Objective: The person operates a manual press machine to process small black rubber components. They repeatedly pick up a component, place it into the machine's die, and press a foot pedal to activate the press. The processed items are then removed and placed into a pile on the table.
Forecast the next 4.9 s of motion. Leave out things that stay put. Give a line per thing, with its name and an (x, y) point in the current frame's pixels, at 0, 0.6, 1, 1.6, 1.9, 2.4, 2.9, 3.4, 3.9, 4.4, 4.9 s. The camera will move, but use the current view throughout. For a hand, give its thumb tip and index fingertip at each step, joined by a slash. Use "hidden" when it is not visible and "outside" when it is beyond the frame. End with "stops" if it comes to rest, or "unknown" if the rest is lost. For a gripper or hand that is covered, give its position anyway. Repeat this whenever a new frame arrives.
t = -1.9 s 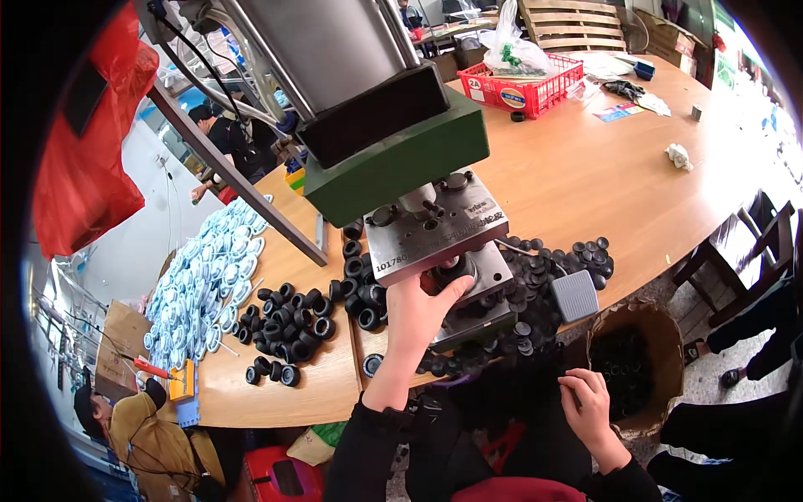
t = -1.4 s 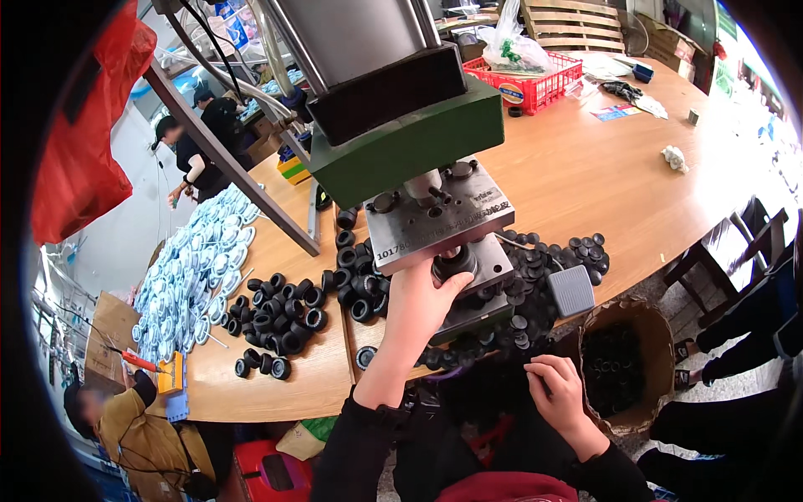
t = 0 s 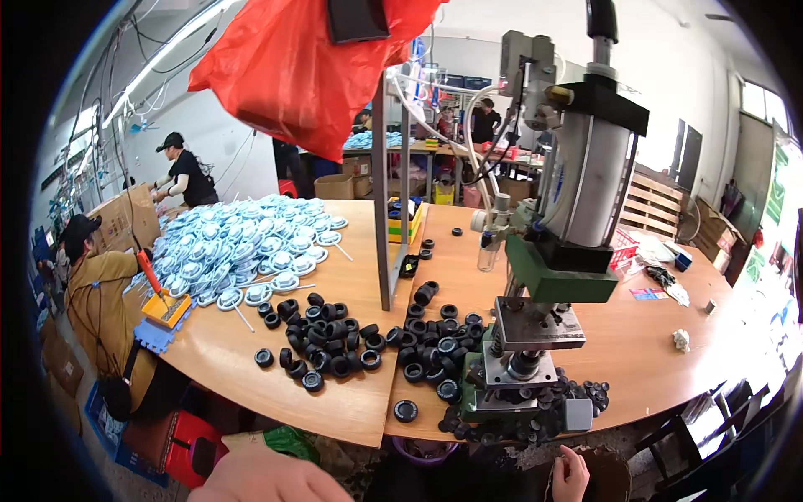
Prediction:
black rubber toy tire: (523, 364) (523, 364) (523, 364) (523, 364) (523, 364) (523, 364) (534, 361) (604, 463) hidden hidden hidden
black rubber toy tire: (405, 410) (405, 410) (405, 410) (405, 410) (405, 410) (405, 410) (405, 407) (507, 368) (520, 361) stops
right hand: (560, 460)/(564, 448) (583, 428)/(601, 406) (569, 419)/(585, 401) (564, 419)/(583, 402) (571, 418)/(586, 400) (556, 421)/(559, 407) (523, 360)/(546, 348) (596, 466)/(613, 456) (595, 472)/(610, 458) (583, 454)/(594, 440) (574, 431)/(589, 413)

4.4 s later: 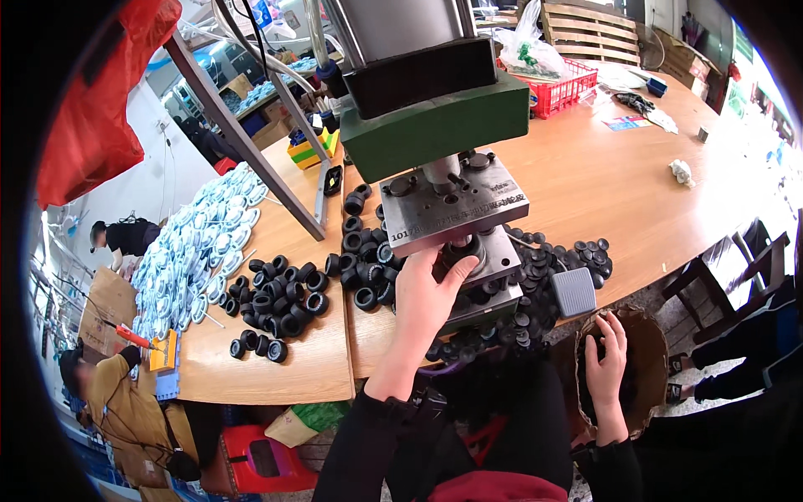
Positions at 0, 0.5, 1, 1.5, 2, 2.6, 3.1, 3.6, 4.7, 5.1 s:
black rubber toy tire: (459, 252) (461, 253) (464, 248) (463, 257) (463, 257) (464, 250) (621, 339) hidden hidden hidden
black rubber toy tire: (365, 299) (365, 299) (365, 299) (365, 299) (366, 297) (347, 330) (449, 262) (454, 253) (457, 251) (457, 260)
left hand: (476, 261)/(447, 242) (478, 257)/(454, 236) (482, 256)/(453, 231) (379, 349)/(367, 333) (383, 310)/(367, 293) (359, 348)/(339, 307) (470, 281)/(441, 243) (471, 262)/(451, 243) (477, 263)/(445, 235) (391, 312)/(382, 298)
right hand: (592, 339)/(600, 319) (571, 313)/(583, 286) (560, 305)/(574, 276) (560, 297)/(578, 274) (569, 308)/(576, 284) (443, 250)/(477, 236) (608, 350)/(631, 326) (610, 343)/(624, 323) (590, 327)/(600, 303) (558, 296)/(571, 272)

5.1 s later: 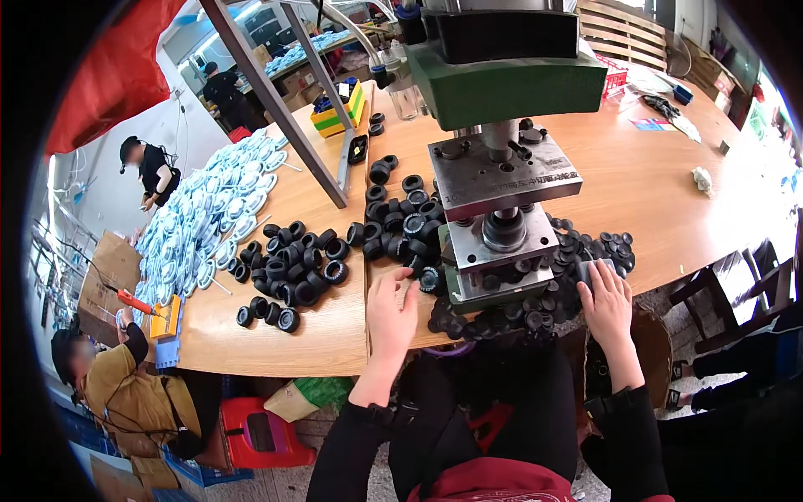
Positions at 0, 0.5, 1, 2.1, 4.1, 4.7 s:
black rubber toy tire: hidden (409, 253) (400, 302) (497, 225) (497, 229) (506, 228)
left hand: (418, 286)/(409, 271) (406, 269)/(404, 242) (408, 322)/(387, 277) (515, 238)/(491, 216) (514, 241)/(492, 215) (472, 256)/(452, 232)
right hand: (583, 285)/(596, 263) (596, 292)/(608, 266) (486, 225)/(517, 208) (644, 337)/(662, 321) (649, 355)/(674, 338) (589, 288)/(604, 261)

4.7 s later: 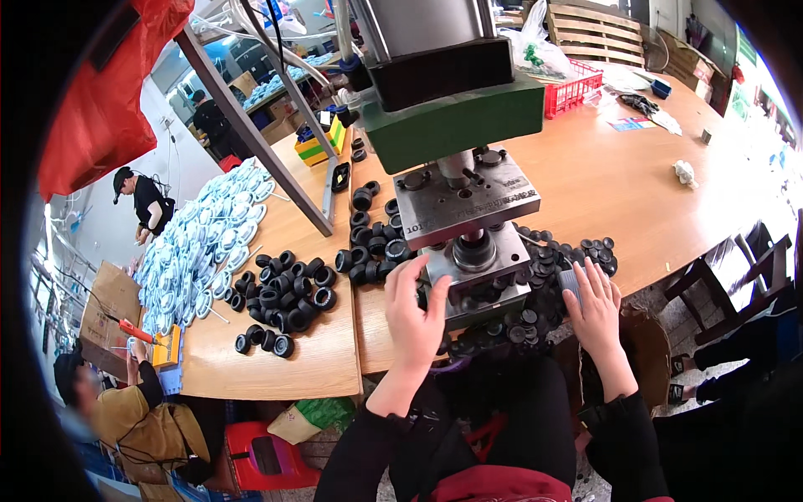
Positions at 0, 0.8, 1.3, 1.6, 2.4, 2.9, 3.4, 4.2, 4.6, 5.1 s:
black rubber toy tire: (473, 247) (473, 247) (476, 249) (460, 377) hidden hidden hidden hidden hidden hidden
black rubber toy tire: hidden (379, 292) (402, 279) (442, 293) (456, 248) (466, 247) (473, 258) (473, 249) (543, 289) hidden
black rubber toy tire: hidden hidden hidden (382, 292) (382, 292) (382, 292) (382, 292) (369, 284) (439, 265) (465, 250)
left hand: (442, 278)/(421, 257) (369, 293)/(368, 272) (361, 281)/(402, 265) (403, 294)/(448, 285) (473, 265)/(448, 241) (485, 260)/(459, 236) (382, 284)/(375, 267) (380, 289)/(360, 258) (448, 286)/(430, 244) (480, 259)/(456, 239)
right hand: (567, 296)/(581, 268) (495, 275)/(522, 236) (468, 265)/(494, 234) (450, 391)/(457, 335) (619, 371)/(651, 348) (590, 314)/(605, 284) (560, 303)/(573, 278) (454, 251)/(483, 226) (536, 310)/(559, 277) (628, 346)/(647, 325)

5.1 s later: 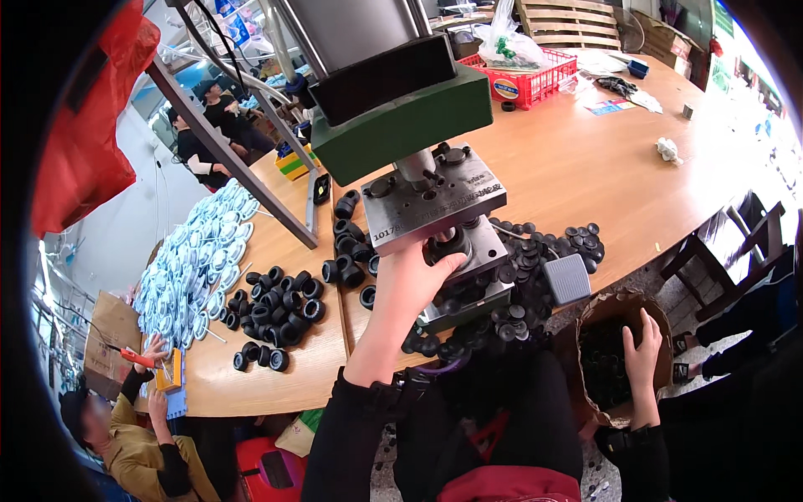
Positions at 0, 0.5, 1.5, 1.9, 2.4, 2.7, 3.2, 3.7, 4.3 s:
black rubber toy tire: (447, 250) (453, 248) (455, 245) (606, 317) hidden hidden hidden hidden hidden
black rubber toy tire: hidden hidden (393, 294) (438, 255) (443, 248) (445, 247) (452, 247) (452, 247) (478, 258)
black rubber toy tire: hidden hidden hidden hidden hidden hidden hidden (373, 265) (408, 269)
left hand: (461, 257)/(436, 240) (391, 281)/(380, 271) (406, 316)/(383, 272) (452, 267)/(430, 238) (455, 257)/(434, 235) (459, 256)/(435, 230) (370, 283)/(365, 268) (375, 275)/(365, 248) (419, 293)/(398, 251)
right hand: (625, 331)/(643, 308) (550, 285)/(560, 263) (440, 255)/(464, 226) (595, 327)/(614, 301) (606, 325)/(617, 302) (581, 307)/(590, 281) (553, 286)/(564, 261) (507, 285)/(516, 249) (471, 283)/(493, 240)

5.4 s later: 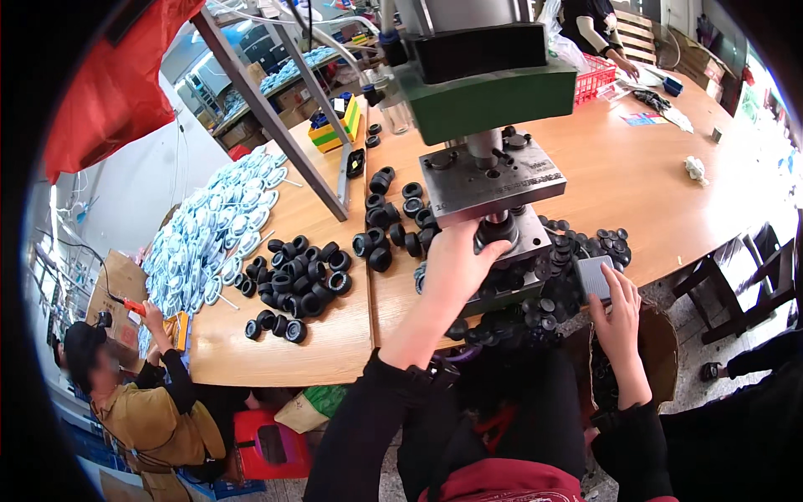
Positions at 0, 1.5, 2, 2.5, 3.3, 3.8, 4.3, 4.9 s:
black rubber toy tire: (494, 230) (558, 270) hidden hidden hidden hidden hidden hidden
black rubber toy tire: hidden (457, 246) (490, 233) (507, 234) (503, 238) (607, 301) hidden hidden
black rubber toy tire: hidden hidden hidden hidden (398, 282) (478, 240) (478, 232) (505, 243)
left hand: (507, 246)/(486, 216) (466, 268)/(449, 230) (501, 239)/(482, 220) (446, 243)/(427, 218) (409, 296)/(390, 254) (493, 253)/(480, 221) (503, 244)/(482, 222) (399, 257)/(394, 236)
right hand: (595, 296)/(606, 267) (546, 291)/(571, 254) (649, 345)/(670, 325) (580, 286)/(592, 264) (486, 245)/(517, 218) (595, 317)/(620, 289) (622, 324)/(646, 296) (596, 285)/(601, 264)

